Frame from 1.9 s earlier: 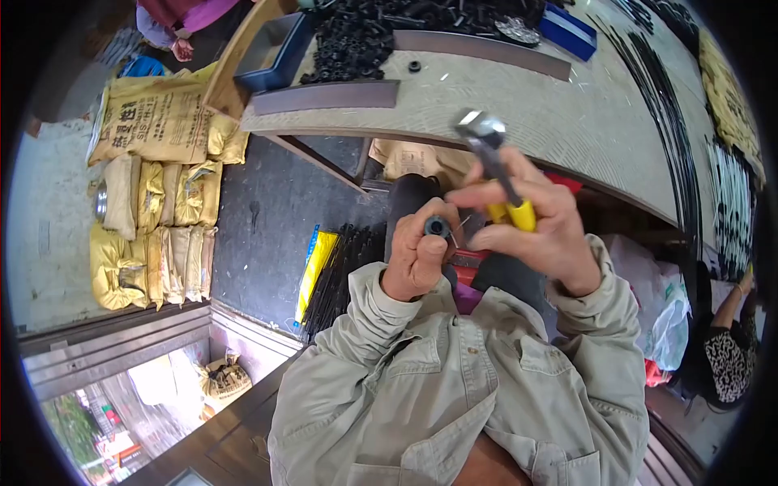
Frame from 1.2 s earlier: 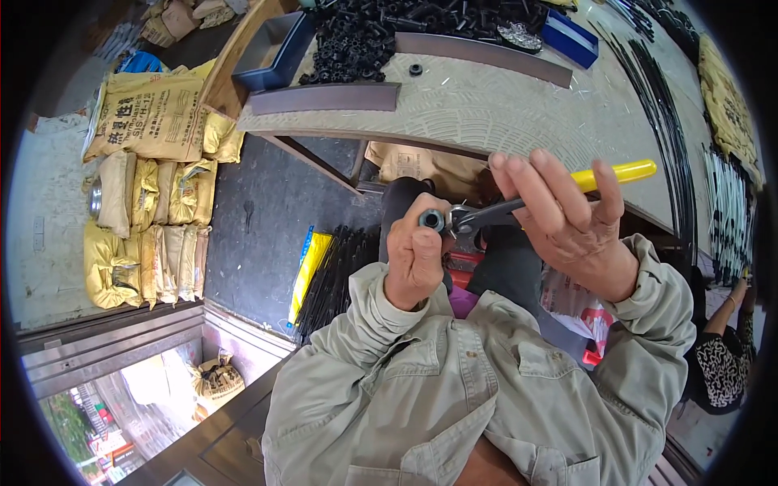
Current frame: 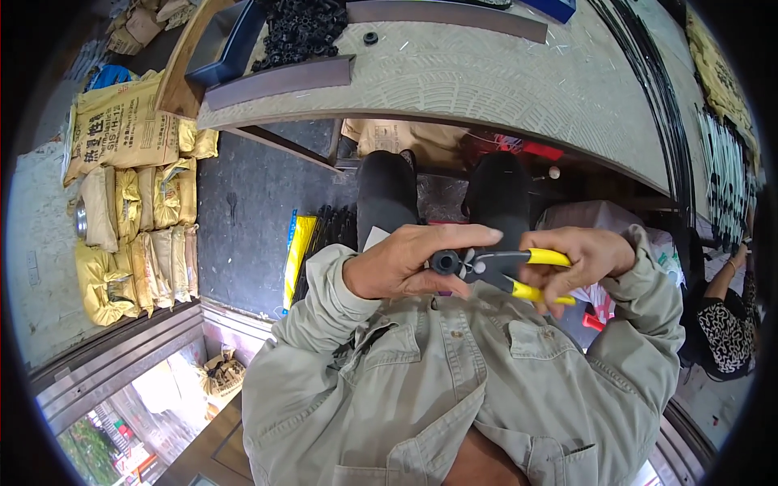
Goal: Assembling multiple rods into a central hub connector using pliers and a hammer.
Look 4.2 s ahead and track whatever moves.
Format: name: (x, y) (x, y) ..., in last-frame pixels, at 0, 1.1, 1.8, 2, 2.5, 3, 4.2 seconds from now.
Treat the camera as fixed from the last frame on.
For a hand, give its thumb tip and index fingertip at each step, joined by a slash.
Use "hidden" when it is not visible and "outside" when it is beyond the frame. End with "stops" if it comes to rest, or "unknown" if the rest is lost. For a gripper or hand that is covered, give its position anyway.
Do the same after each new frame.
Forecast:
yellow-handled end-cutting pliers: (511, 271) (488, 217) (532, 37) outside outside (540, 115) (498, 202)
black umbrella rib bundle with hub: (445, 262) (429, 222) (400, 197) (406, 198) (387, 190) (421, 170) (387, 205)
left hand: (463, 305)/(491, 234) (438, 247)/(450, 196) (394, 200)/(419, 169) (398, 202)/(428, 175) (374, 193)/(407, 172) (405, 174)/(446, 164) (354, 223)/(409, 187)
right hand: (545, 303)/(528, 274) (518, 235)/(506, 204) (510, 59)/(505, 57) (490, 1)/outside outside (471, 157)/(473, 152) (524, 208)/(509, 178)

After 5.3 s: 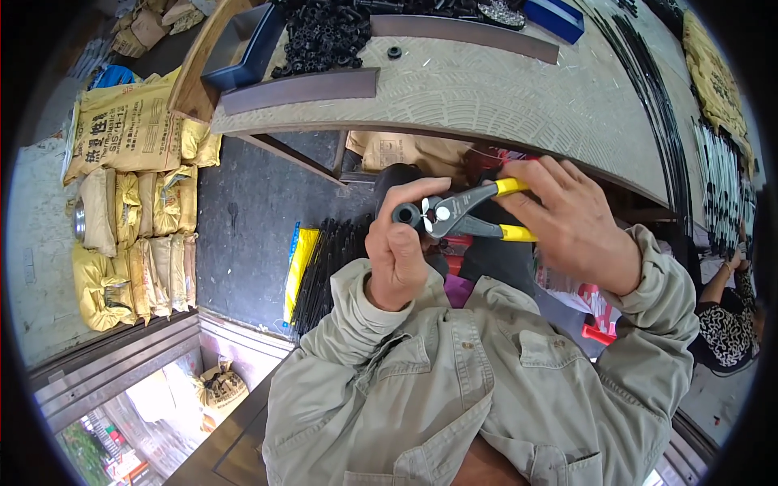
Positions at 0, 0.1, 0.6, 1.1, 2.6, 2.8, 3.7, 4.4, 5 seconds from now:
yellow-handled end-cutting pliers: (480, 213) (490, 219) (520, 233) (559, 90) (597, 99) stops
black umbrella rib bundle with hub: (407, 217) (408, 222) (444, 230) (193, 320) hidden hidden hidden hidden hidden
bundle of black umbrella ribs: hidden hidden hidden hidden (675, 134) (682, 141) hidden (652, 21) (608, 14)
left hand: (397, 226)/(435, 187) (392, 228)/(439, 190) (440, 246)/(467, 205) (137, 436)/(101, 369) (424, 216)/(418, 200) stops
right hand: (535, 224)/(513, 198) (542, 237)/(515, 215) (553, 256)/(543, 238) (578, 103)/(582, 86) (666, 124)/(668, 128) (673, 121)/(677, 126) unknown

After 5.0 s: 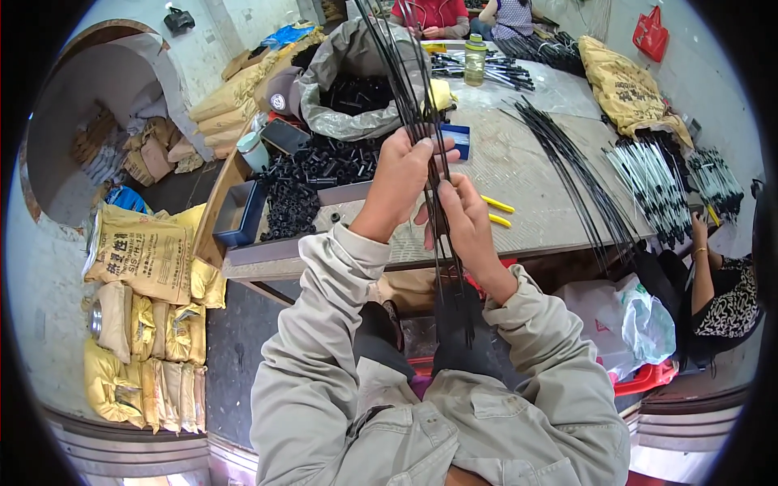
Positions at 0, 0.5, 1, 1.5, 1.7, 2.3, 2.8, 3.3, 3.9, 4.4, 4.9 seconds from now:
bundle of black umbrella ribs: (428, 146) (370, 121) (436, 147) (438, 149) (437, 151) (436, 163) (409, 167) (441, 177) (430, 197) (379, 257) (388, 254)
left hand: (433, 139)/(446, 137) (388, 121)/(405, 129) (434, 128)/(452, 125) (433, 130)/(449, 116) (436, 133)/(455, 124) (438, 134)/(442, 125) (421, 143)/(420, 127) (433, 169)/(431, 158) (409, 234)/(412, 223) (357, 249)/(367, 196) (402, 274)/(397, 224)
right hand: (448, 183)/(436, 186) (500, 138)/(495, 148) (456, 129)/(451, 145) (441, 177)/(439, 178) (445, 167)/(442, 172) (461, 162)/(457, 169) (555, 166)/(561, 166) (443, 202)/(429, 206) (436, 236)/(417, 241) (394, 311)/(385, 309) (421, 301)/(417, 289)

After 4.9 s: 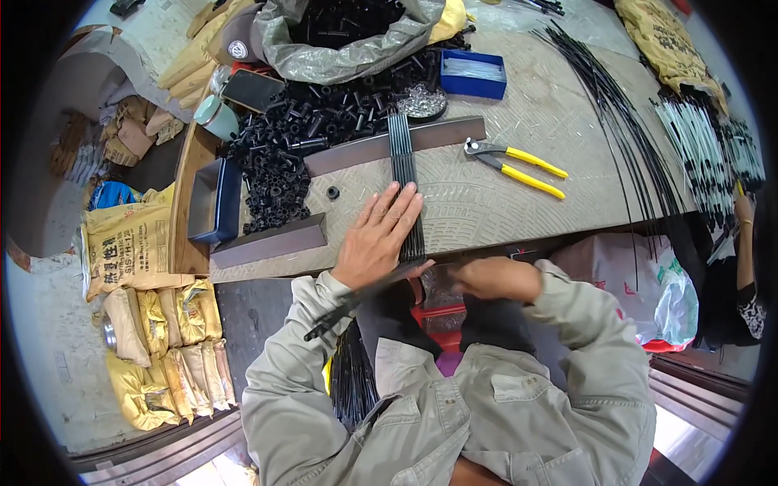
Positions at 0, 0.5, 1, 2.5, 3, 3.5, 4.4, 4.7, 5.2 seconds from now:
left hand: (430, 261)/(420, 197) (418, 251)/(426, 202) (420, 252)/(422, 199) (398, 235)/(422, 200) (398, 236)/(421, 199) (424, 256)/(426, 203) (408, 243)/(416, 196) (435, 268)/(425, 201) (432, 266)/(424, 204)
right hand: (452, 283)/(445, 265) (474, 69)/(471, 70) (427, 114)/(425, 112) (438, 109)/(441, 110) (433, 108)/(434, 110) (434, 111)/(433, 115) (429, 109)/(427, 109) stops

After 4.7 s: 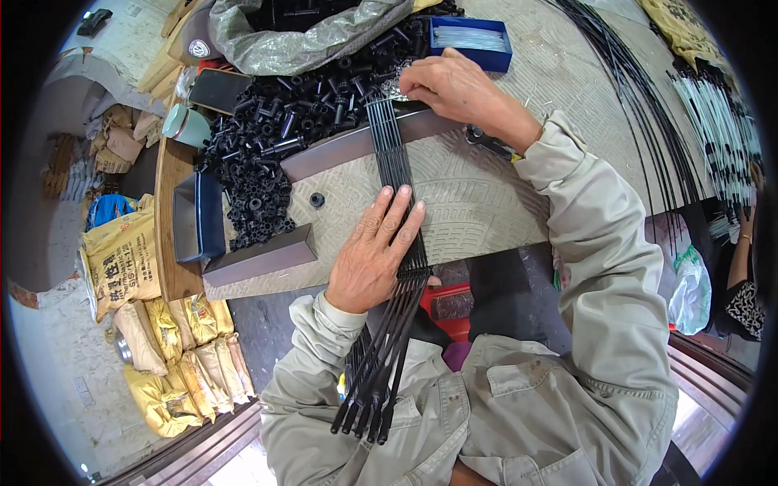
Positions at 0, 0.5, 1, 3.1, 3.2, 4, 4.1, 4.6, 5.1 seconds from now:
bundle of black umbrella ribs: (411, 249) (411, 253) (421, 230) (415, 258) (415, 259) (418, 264) (416, 265) (419, 264) (421, 234)
thin silver wire: hidden hidden hidden (397, 112) (397, 113) (388, 117) (375, 111) stops
left hand: (436, 277)/(421, 204) (434, 275)/(420, 208) (440, 280)/(415, 204) (444, 291)/(421, 217) (444, 291)/(420, 217) (446, 293)/(423, 219) (444, 294)/(422, 219) (446, 290)/(424, 217) (417, 251)/(423, 202)
right hand: (416, 91)/(415, 90) (419, 93)/(421, 90) (478, 31)/(477, 25) (423, 100)/(415, 100) (421, 100)/(413, 100) (415, 93)/(409, 85) (427, 93)/(428, 90) (422, 93)/(427, 90) (485, 33)/(485, 33)

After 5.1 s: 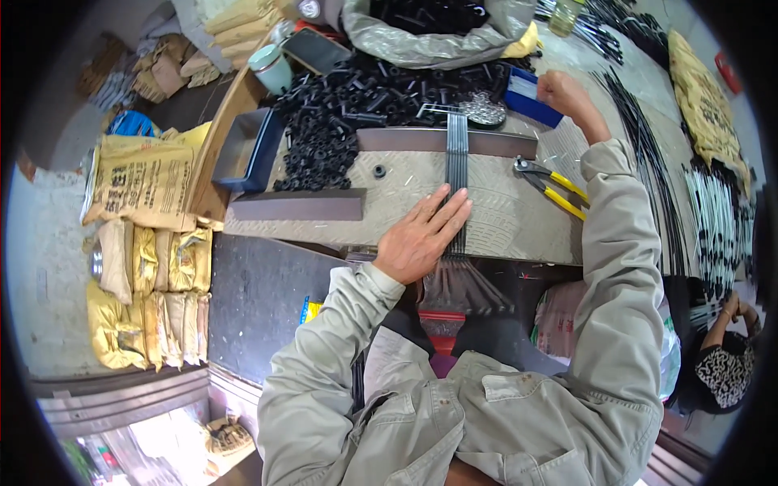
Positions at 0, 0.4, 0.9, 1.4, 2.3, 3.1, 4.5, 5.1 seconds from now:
bundle of black umbrella ribs: (455, 231) (457, 220) (459, 256) (477, 287) (455, 248) (498, 335) (444, 364) (439, 351)
left hand: (444, 246)/(467, 203) (459, 256)/(467, 202) (483, 292)/(499, 200) (503, 269)/(528, 237) (464, 278)/(492, 227) (407, 291)/(386, 264) (453, 312)/(466, 303) (452, 281)/(463, 281)
right hand: (546, 94)/(545, 93) (546, 89)/(546, 86) (575, 265)/(583, 262) (540, 270)/(539, 265) (493, 332)/(491, 328) (593, 405)/(599, 387) (470, 342)/(442, 352) (419, 78)/(421, 68)

